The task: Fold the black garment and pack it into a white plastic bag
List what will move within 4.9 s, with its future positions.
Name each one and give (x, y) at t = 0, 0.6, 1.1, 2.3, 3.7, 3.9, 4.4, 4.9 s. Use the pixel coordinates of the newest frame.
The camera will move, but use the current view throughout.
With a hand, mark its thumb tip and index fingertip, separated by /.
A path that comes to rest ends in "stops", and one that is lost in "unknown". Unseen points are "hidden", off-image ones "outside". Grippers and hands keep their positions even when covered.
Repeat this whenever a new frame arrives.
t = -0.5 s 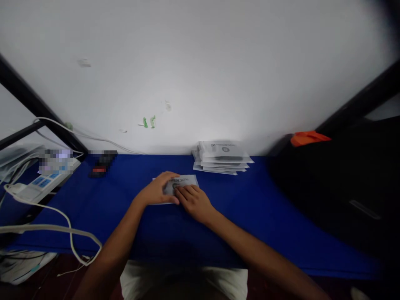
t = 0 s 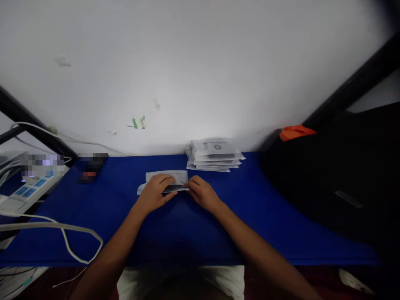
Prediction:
white plastic bag: (165, 180) (162, 181) (174, 175) (165, 176) (165, 170) stops
black garment: hidden hidden hidden hidden (170, 214) (169, 213) (171, 213) (179, 213)
left hand: (174, 191)/(177, 181) (181, 190)/(181, 192) (149, 171)/(151, 172) (166, 182)/(170, 179) (164, 209)/(173, 185) (163, 211)/(169, 188) (152, 208)/(156, 192) (160, 220)/(163, 210)
right hand: (188, 188)/(183, 187) (184, 190)/(181, 194) (197, 174)/(197, 180) unknown

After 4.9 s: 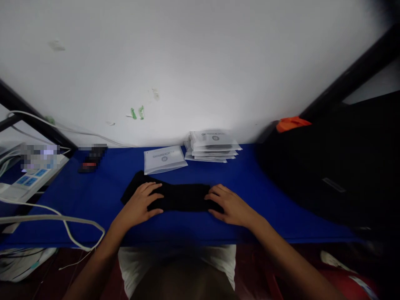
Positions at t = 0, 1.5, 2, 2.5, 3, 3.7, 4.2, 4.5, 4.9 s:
white plastic bag: (214, 138) (212, 139) (199, 147) (174, 185) (167, 187) (181, 192) (184, 186) (183, 185) (184, 195)
black garment: (178, 197) (182, 213) stops
left hand: (160, 207)/(163, 198) (166, 214)/(167, 198) (166, 208)/(160, 185) (157, 196)/(162, 197) (186, 202)/(189, 203) (169, 212)/(166, 208) (174, 195)/(175, 197) (172, 196)/(176, 196) (172, 216)/(187, 202)
right hand: (210, 211)/(205, 201) (222, 155)/(219, 143) (212, 154)/(205, 149) (201, 191)/(196, 191) (196, 202)/(190, 205) (214, 199)/(208, 198) (187, 211)/(175, 201) (186, 204)/(177, 196) (199, 227)/(189, 219)

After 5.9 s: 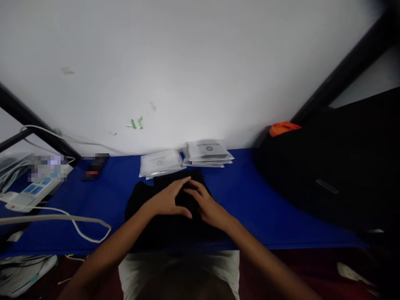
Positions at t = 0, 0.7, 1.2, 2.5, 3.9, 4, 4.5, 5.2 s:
white plastic bag: (208, 149) (208, 149) (208, 149) (208, 149) (165, 189) (166, 189) (179, 191) (181, 186)
black garment: (188, 198) (175, 199) (175, 199) (178, 220) stops
left hand: (188, 208)/(188, 176) (148, 201)/(143, 201) (160, 207)/(163, 196) (155, 218)/(156, 211) (187, 204)/(189, 205) (185, 202)/(187, 205) (151, 206)/(152, 207) (170, 195)/(172, 195)
right hand: (202, 207)/(183, 191) (211, 195)/(201, 193) (202, 202)/(194, 187) (210, 175)/(209, 168) (192, 204)/(189, 207) (193, 203)/(189, 206) (212, 196)/(205, 197) (182, 205)/(173, 193)

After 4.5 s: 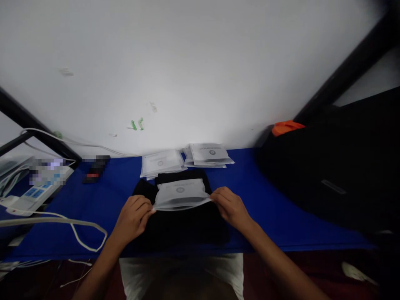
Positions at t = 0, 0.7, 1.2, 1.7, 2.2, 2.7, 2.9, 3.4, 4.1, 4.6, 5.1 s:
white plastic bag: (181, 193) (183, 188) (184, 200) (168, 157) stops
black garment: hidden hidden (193, 235) (197, 218) (177, 203) (177, 200) (174, 197) (179, 199) (177, 202) (177, 221) (177, 221)
left hand: (153, 209)/(154, 210) (173, 198)/(175, 198) (176, 220)/(185, 209) (164, 170)/(166, 163) (169, 210)/(174, 181) (148, 196)/(143, 193) (138, 189)/(131, 182) (158, 189)/(161, 187) (154, 191)/(155, 189) (162, 216)/(161, 203) (168, 221)/(161, 193)
right hand: (216, 198)/(208, 199) (185, 207)/(175, 195) (205, 240)/(188, 231) (207, 218)/(190, 213) (212, 211)/(189, 198) (220, 199)/(205, 197) (220, 196)/(204, 193) (208, 196)/(201, 191) (199, 194)/(200, 194) (214, 175)/(210, 167) (217, 159)/(213, 154)

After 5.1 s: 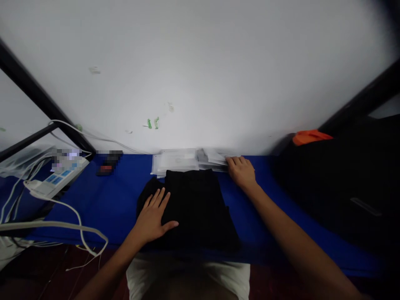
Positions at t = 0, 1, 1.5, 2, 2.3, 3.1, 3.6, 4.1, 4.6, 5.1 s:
white plastic bag: (219, 157) (175, 193) (173, 193) (179, 193) (180, 194) (189, 198) (188, 192) (188, 202) (182, 158) (179, 160)
black garment: hidden hidden hidden hidden hidden hidden hidden (200, 236) (217, 217) (193, 207)
left hand: (176, 222)/(171, 192) (194, 207)/(200, 205) (192, 208)/(195, 212) (180, 202)/(182, 202) (178, 204)/(181, 206) (182, 208)/(183, 210) (181, 200)/(183, 202) (182, 225)/(191, 209) (172, 166)/(177, 160) (193, 221)/(201, 187)
right hand: (230, 164)/(226, 159) (205, 211)/(197, 203) (206, 211)/(200, 216) (208, 204)/(201, 205) (212, 203)/(200, 204) (206, 229)/(193, 223) (192, 207)/(182, 198) (213, 244)/(195, 233) (217, 220)/(208, 216) (211, 214)/(193, 205)

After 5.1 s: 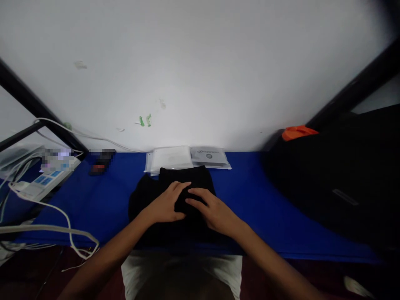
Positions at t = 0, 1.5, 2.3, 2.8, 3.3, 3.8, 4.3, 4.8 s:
white plastic bag: (210, 157) (210, 157) (210, 157) (210, 157) (213, 153) (179, 190) (168, 194) (183, 194)
black garment: (186, 203) (184, 199) (180, 204) (185, 220) stops
left hand: (186, 216)/(194, 183) (166, 199)/(164, 197) (160, 196)/(157, 193) (163, 207)/(162, 201) (166, 222)/(162, 192) (169, 201)/(173, 203) (187, 209)/(194, 212) (153, 205)/(153, 209)
right hand: (203, 208)/(185, 200) (210, 185)/(204, 183) (198, 197)/(198, 195) (215, 175)/(210, 167) (224, 162)/(221, 155) (199, 199)/(191, 194) (195, 209)/(189, 211) (220, 200)/(211, 201)

